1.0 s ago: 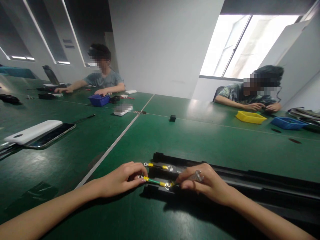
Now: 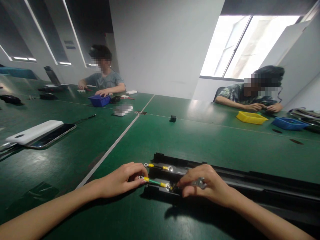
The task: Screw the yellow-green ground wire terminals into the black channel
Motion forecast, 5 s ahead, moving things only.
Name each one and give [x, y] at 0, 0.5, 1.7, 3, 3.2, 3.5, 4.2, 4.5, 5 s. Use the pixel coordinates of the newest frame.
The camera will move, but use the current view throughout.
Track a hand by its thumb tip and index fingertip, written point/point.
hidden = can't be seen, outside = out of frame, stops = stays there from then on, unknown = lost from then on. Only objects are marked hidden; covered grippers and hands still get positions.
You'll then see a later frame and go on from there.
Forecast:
small silver wrench: [191, 183] [192, 183] [191, 180] [189, 177] [188, 175] [189, 175] [190, 176] stops
right hand: [183, 197]/[178, 188] [183, 198]/[179, 189] [182, 188]/[179, 187] [184, 178]/[179, 185] [182, 177]/[177, 182] [181, 177]/[177, 181] [182, 180]/[178, 182] [184, 182]/[178, 182] [188, 186]/[180, 184]

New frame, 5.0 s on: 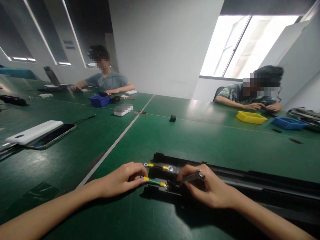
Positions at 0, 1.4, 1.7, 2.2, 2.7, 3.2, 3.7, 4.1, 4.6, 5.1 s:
right hand: [188, 185]/[179, 183] [186, 184]/[180, 182] [186, 184]/[180, 182] [187, 187]/[180, 183] [183, 182]/[178, 181] [182, 181]/[180, 185] [181, 181]/[179, 183] [181, 181]/[180, 183] [185, 178]/[181, 181] [184, 177]/[181, 181]

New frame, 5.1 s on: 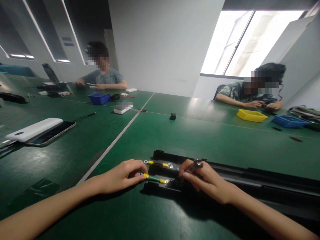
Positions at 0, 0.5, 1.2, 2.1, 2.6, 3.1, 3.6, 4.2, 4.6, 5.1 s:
right hand: [185, 174]/[181, 178] [182, 176]/[180, 178] [181, 181]/[178, 181] [182, 178]/[177, 180] [185, 178]/[181, 183] [184, 180]/[178, 183] [185, 177]/[180, 180] [185, 179]/[182, 185] [185, 177]/[181, 180] [184, 175]/[181, 177]

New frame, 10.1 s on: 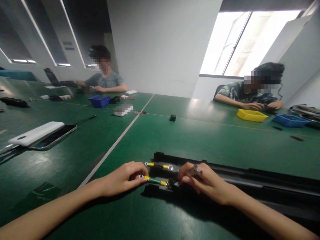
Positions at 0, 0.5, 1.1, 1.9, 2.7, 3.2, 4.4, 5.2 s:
small silver wrench: [187, 174] [189, 177] [191, 172] [188, 169] [185, 169] [182, 170] stops
right hand: [184, 179]/[182, 183] [188, 176]/[184, 184] [193, 171]/[186, 181] [188, 165]/[183, 173] [185, 166]/[181, 172] [183, 164]/[177, 170] [184, 163]/[181, 173] [181, 165]/[180, 174]

